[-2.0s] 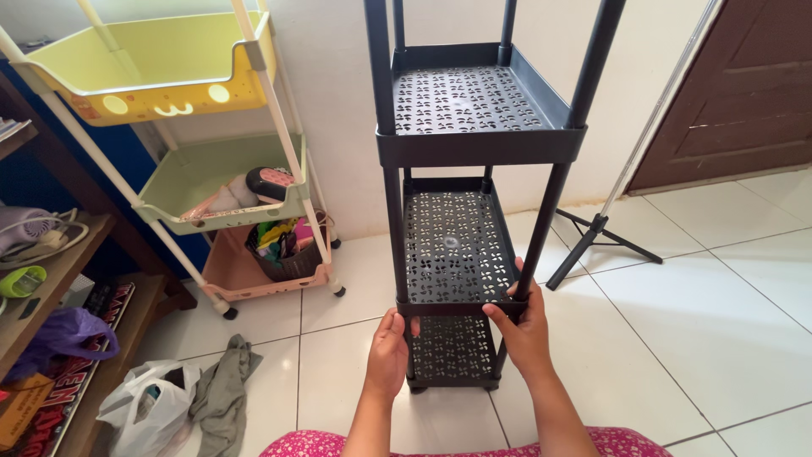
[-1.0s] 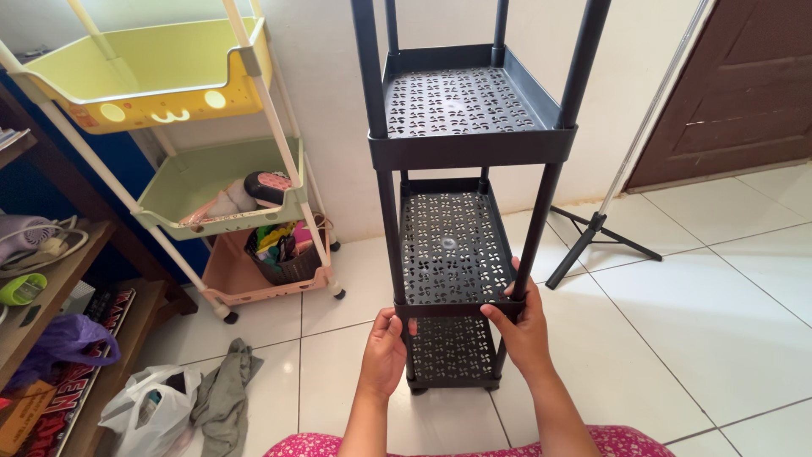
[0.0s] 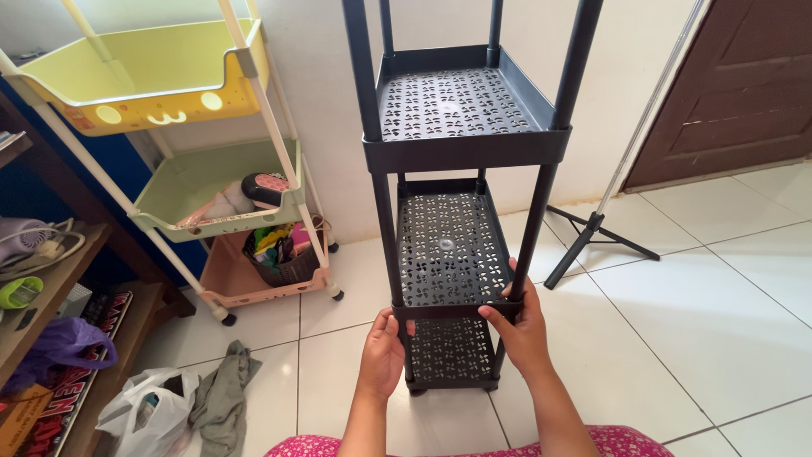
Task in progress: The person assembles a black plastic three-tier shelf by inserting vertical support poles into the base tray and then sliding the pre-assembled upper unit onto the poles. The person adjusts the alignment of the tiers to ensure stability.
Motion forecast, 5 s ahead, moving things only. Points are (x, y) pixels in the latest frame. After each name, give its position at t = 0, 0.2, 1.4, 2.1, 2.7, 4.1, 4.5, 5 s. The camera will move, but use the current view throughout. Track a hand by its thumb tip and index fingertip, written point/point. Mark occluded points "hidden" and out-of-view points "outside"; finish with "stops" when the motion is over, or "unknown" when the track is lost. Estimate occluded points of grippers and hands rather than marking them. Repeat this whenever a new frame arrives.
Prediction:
black plastic tiered shelf cart: (449, 213) (448, 213) (450, 214) (448, 215) (448, 215) (442, 223) (453, 226) (453, 235)
left hand: (391, 315)/(402, 311) (387, 315)/(401, 312) (386, 293)/(409, 301) (389, 299)/(408, 304) (388, 301)/(407, 306) (467, 314)/(483, 329) (376, 301)/(383, 306) (358, 276)/(359, 265)
right hand: (479, 311)/(510, 264) (478, 311)/(510, 264) (478, 314)/(510, 265) (477, 316)/(510, 266) (478, 316)/(510, 268) (483, 311)/(539, 272) (522, 306)/(552, 272) (547, 304)/(556, 266)

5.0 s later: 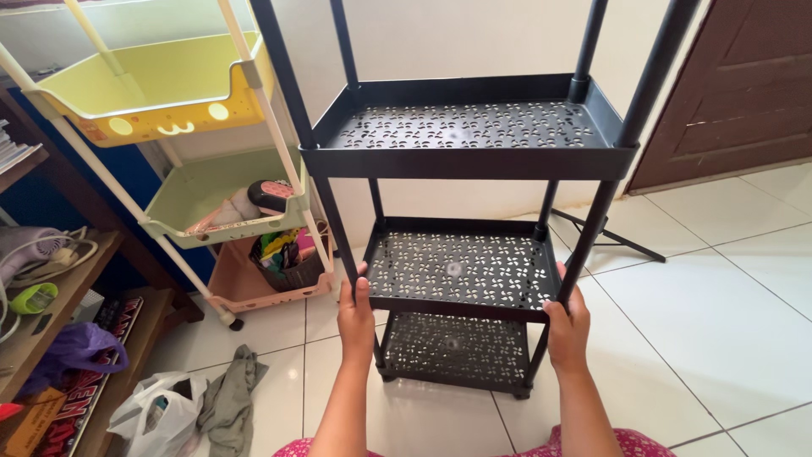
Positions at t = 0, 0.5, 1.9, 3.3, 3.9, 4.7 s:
black plastic tiered shelf cart: (454, 236) (443, 240) stops
left hand: (362, 278)/(364, 267) (355, 297)/(359, 296) (343, 318)/(347, 299) (351, 332)/(340, 299) stops
right hand: (549, 303)/(558, 265) (540, 296)/(547, 268) stops

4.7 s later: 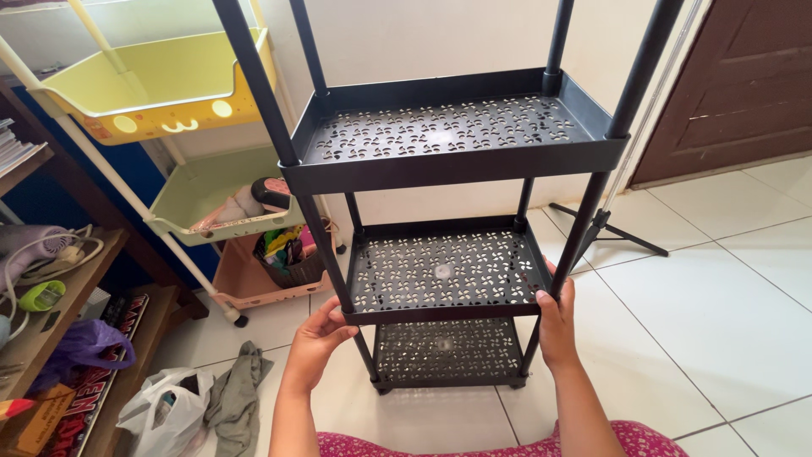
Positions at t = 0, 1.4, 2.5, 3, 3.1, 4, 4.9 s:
left hand: (352, 332)/(345, 296) (357, 325)/(343, 299) (342, 329)/(337, 295) (344, 328)/(336, 294) (341, 331)/(335, 296) (336, 325)/(334, 299) (352, 329)/(338, 300)

